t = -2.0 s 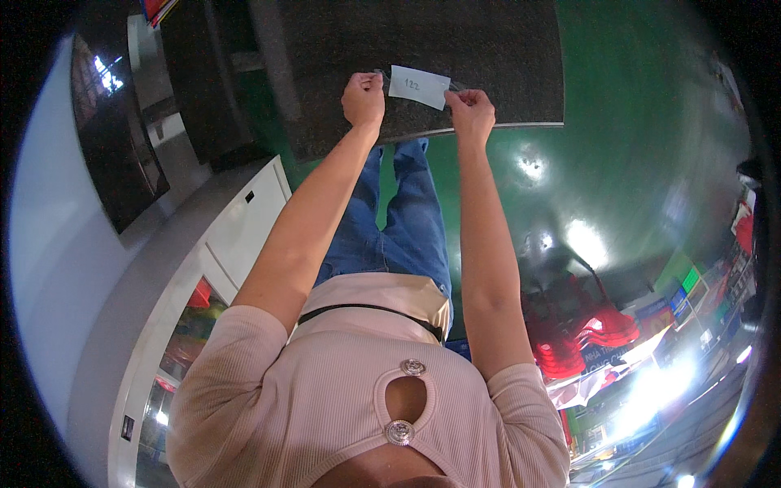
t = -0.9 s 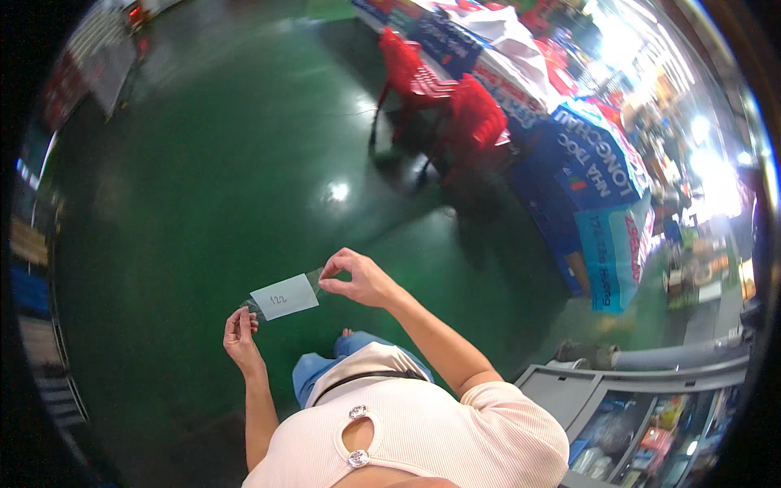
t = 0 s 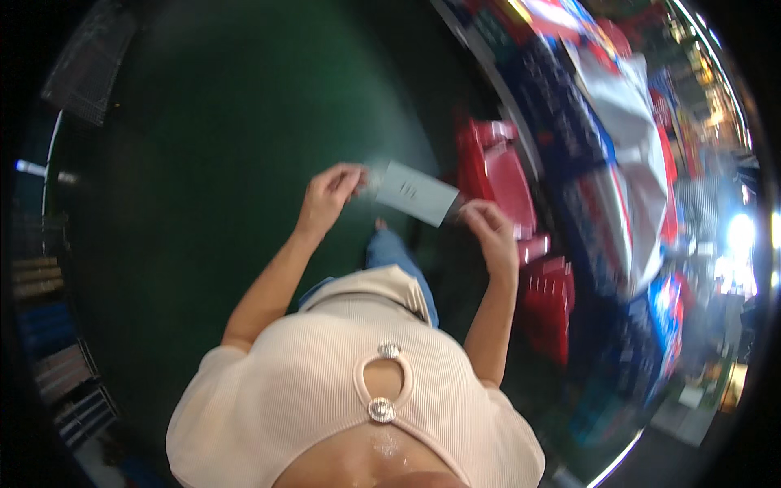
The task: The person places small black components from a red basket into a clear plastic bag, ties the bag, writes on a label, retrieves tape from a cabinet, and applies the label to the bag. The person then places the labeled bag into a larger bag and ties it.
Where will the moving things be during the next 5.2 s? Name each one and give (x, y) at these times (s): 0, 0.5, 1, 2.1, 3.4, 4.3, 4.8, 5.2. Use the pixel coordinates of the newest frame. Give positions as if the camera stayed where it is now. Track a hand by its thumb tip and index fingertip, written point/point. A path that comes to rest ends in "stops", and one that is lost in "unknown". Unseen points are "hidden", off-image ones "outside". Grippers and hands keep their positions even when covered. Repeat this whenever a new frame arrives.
light blue taped label marked 122: (415, 193) (339, 4) outside outside (603, 1) (651, 71) (664, 96) (658, 104)
left hand: (355, 170)/(363, 170) (306, 9)/(311, 12) outside outside (604, 1)/(604, 2) (657, 76)/(656, 77) (665, 103)/(664, 104) (656, 115)/(652, 118)
right hand: (464, 210)/(462, 209) outside/(374, 4) outside outside (601, 1)/(601, 2) (647, 65)/(645, 66) (664, 90)/(663, 90) (664, 94)/(665, 94)

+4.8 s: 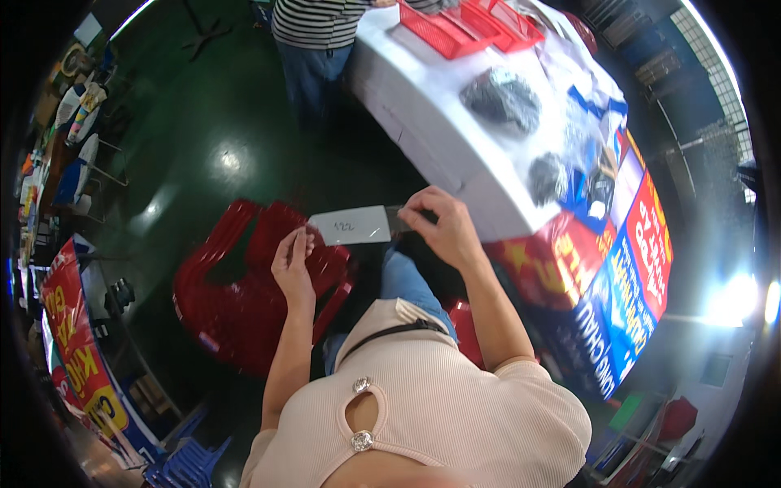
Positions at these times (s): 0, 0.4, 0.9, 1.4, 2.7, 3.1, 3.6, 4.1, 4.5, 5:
light blue taped label marked 122: (351, 226) (446, 136) (576, 147) (594, 172) (544, 150) (529, 152) (567, 157) (529, 134) (512, 130) (510, 133)
large clear plastic bag with black components: (502, 100) (502, 100) (511, 98) (524, 124) (536, 106) (542, 104) (552, 87) stops
left hand: (302, 234)/(304, 229) (404, 135)/(399, 139) (466, 87)/(458, 93) (511, 157)/(501, 167) (503, 85)/(503, 85) (514, 118)/(525, 118) (543, 120)/(547, 125) (521, 104)/(516, 108) (511, 97)/(501, 98) (506, 102)/(495, 101)
right hand: (408, 215)/(412, 212) (496, 109)/(499, 109) (594, 147)/(595, 148) (616, 179)/(617, 179) (570, 145)/(568, 147) (565, 151)/(558, 152) (602, 153)/(596, 153) (561, 147)/(558, 149) (534, 143)/(532, 155) (531, 144)/(531, 153)

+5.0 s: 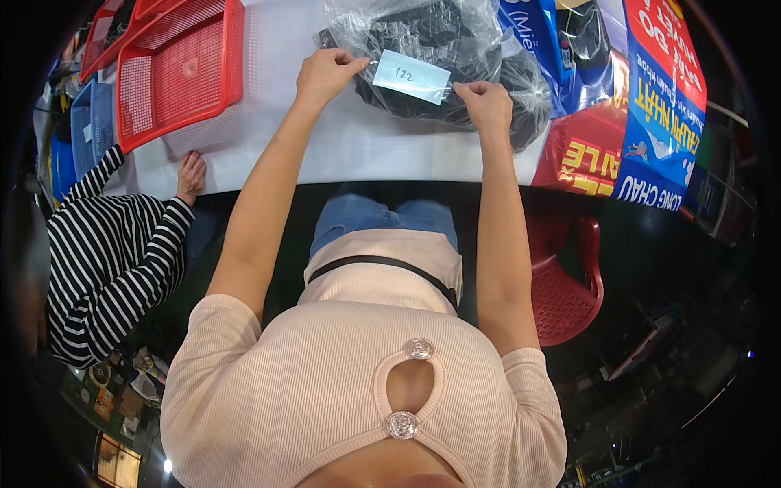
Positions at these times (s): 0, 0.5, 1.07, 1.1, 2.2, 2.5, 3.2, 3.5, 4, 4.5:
light blue taped label marked 122: (411, 77) (411, 77) (414, 78) (415, 78) (397, 75) (426, 82) (390, 72) (401, 91) stops
large clear plastic bag with black components: (421, 51) (421, 51) (418, 55) (417, 54) (417, 51) (420, 53) (416, 34) (418, 38) (433, 52) (439, 52)
small clear bag of black components: (526, 100) (526, 100) (526, 100) (526, 100) (526, 100) (526, 100) (526, 100) (526, 100) (612, 68) hidden
left hand: (366, 63)/(351, 69) (368, 63)/(355, 69) (370, 63)/(355, 68) (370, 62)/(356, 67) (349, 60)/(343, 56) (343, 70)/(342, 62) (316, 24)/(316, 24) outside (483, 13)/outside outside
right hand: (456, 86)/(465, 91) (454, 90)/(463, 92) (461, 86)/(498, 80) (466, 86)/(500, 80) (378, 75)/(389, 49) (349, 104)/(365, 62) (386, 68)/(387, 38) (522, 34)/(532, 7) (616, 68)/(610, 37) unknown

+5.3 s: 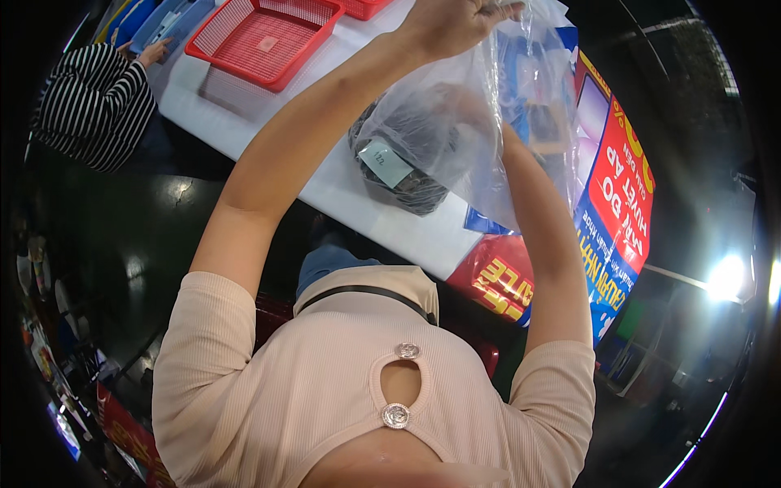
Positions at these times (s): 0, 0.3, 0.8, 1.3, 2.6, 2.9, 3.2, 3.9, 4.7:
light blue taped label marked 122: (384, 162) (384, 162) (384, 162) (384, 162) hidden (394, 177) (396, 188) hidden hidden
large clear plastic bag with black components: (433, 140) (433, 128) (442, 119) (417, 127) (392, 148) (393, 141) (398, 152) (228, 270) (104, 268)
left hand: (507, 9)/(507, 3) outside outside outside (401, 96)/(418, 105) (442, 128)/(451, 111) (453, 137)/(474, 97) (193, 295)/(198, 274) (97, 287)/(98, 275)
right hand: (428, 119)/(422, 96) (550, 194)/(525, 187) (631, 189)/(646, 170) (562, 44)/(577, 27) (390, 176)/(413, 122) (398, 165)/(412, 118) (397, 131)/(399, 131) (96, 366)/(127, 374) (37, 300)/(44, 305)

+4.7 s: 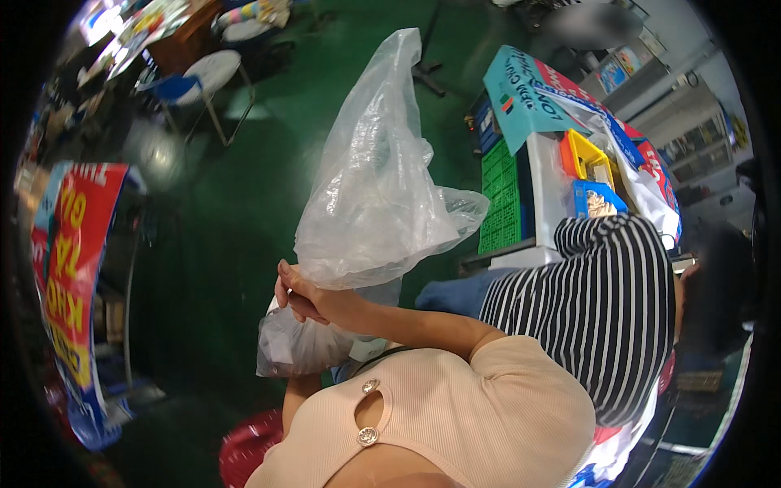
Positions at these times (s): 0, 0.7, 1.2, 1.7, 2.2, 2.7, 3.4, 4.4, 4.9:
large clear plastic bag with black components: (332, 305) (451, 86) (555, 81) (569, 93) (557, 108) (560, 110) (553, 119) (564, 114) (558, 110)
pale fabric tie strip: hidden hidden hidden hidden hidden hidden (604, 272) (586, 169) (572, 125)
left hand: (295, 287)/(311, 280) (434, 94)/(441, 103) (532, 92)/(540, 75) (576, 117)/(577, 122) (567, 120)/(567, 123) (560, 111)/(562, 120) (563, 109)/(562, 113) (567, 115)/(574, 116) (562, 116)/(576, 115)
right hand: (281, 267)/(288, 308) (509, 33)/(490, 39) (570, 75)/(562, 77) (615, 95)/(618, 98) (571, 113)/(577, 104) (573, 101)/(584, 100) (609, 271)/(607, 290) (641, 181)/(642, 186) (570, 122)/(572, 123)

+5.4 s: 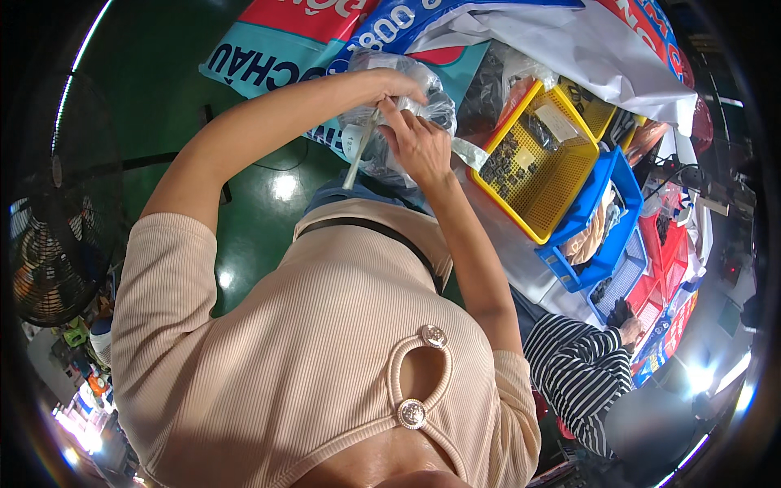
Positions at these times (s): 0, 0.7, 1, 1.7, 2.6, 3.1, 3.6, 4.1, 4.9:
pale fabric tie strip: (372, 132) (453, 124) (444, 116) (432, 138) (411, 122) (417, 121) (417, 110) (407, 109) (409, 109)
left hand: (428, 100)/(412, 102) (408, 128)/(420, 117) (414, 125)/(421, 119) (415, 120)/(436, 114) (413, 24)/(409, 55) (412, 98)/(411, 100) (399, 114)/(415, 92) (403, 107)/(404, 93) (396, 119)/(391, 116)
right hand: (386, 126)/(385, 103) (440, 119)/(439, 120) (442, 116)/(448, 122) (441, 122)/(427, 124) (432, 166)/(428, 164) (414, 150)/(413, 130) (420, 108)/(426, 111) (412, 118)/(413, 114) (432, 84)/(446, 76)

